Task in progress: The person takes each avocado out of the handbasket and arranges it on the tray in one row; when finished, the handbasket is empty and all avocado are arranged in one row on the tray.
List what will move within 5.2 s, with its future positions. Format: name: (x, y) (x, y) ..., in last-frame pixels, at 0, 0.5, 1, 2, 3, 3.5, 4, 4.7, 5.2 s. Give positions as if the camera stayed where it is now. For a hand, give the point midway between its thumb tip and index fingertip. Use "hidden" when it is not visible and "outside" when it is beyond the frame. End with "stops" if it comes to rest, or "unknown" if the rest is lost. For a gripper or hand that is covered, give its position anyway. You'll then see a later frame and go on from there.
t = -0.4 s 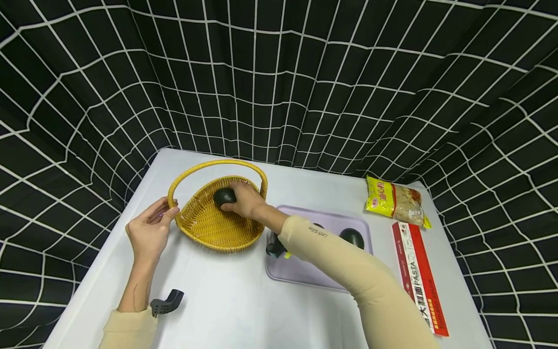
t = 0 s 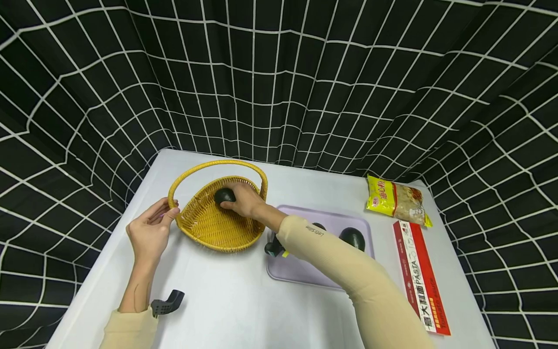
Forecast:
dark green avocado: (225, 198) (224, 201) (228, 206) (281, 214) (357, 217) (380, 230) (383, 241) (375, 244) (370, 245)
right hand: (227, 195) (226, 198) (233, 200) (288, 208) (368, 211) (393, 223) (396, 234) (386, 238) (382, 238)

